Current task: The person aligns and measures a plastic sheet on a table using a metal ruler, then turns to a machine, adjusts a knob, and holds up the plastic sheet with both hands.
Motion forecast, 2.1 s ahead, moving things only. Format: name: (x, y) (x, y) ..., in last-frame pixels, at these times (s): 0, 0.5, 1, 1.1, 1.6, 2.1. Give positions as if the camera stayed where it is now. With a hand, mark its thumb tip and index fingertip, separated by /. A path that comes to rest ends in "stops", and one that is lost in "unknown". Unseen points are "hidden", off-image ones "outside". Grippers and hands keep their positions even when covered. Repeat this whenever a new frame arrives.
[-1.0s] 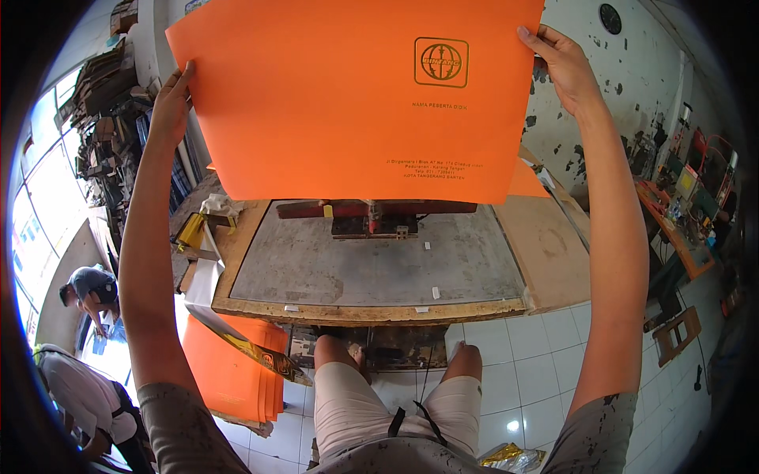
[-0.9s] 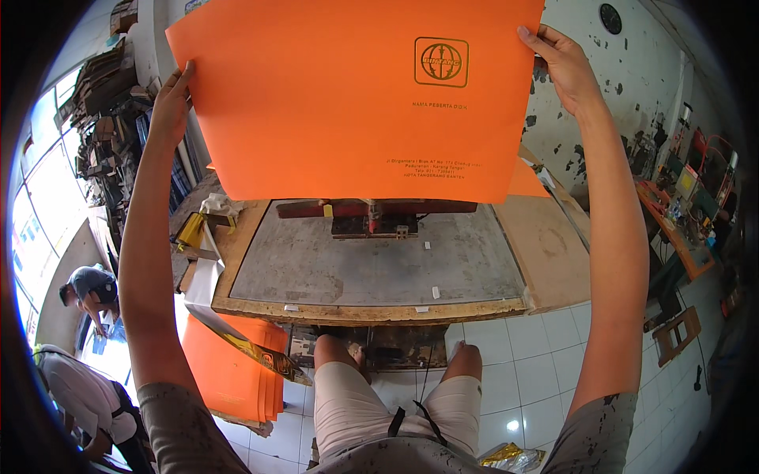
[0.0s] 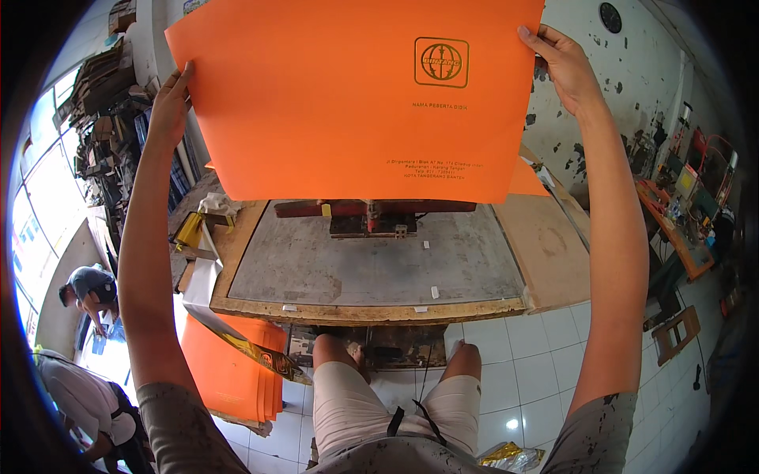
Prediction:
orange plastic sheet with gold globe logo: (356, 97) (355, 102) (351, 106) (350, 108) (350, 111) (350, 114)
left hand: (188, 65)/(197, 63) (186, 69)/(196, 66) (182, 72)/(192, 70) (182, 73)/(191, 71) (182, 75)/(191, 74) (183, 78)/(192, 78)

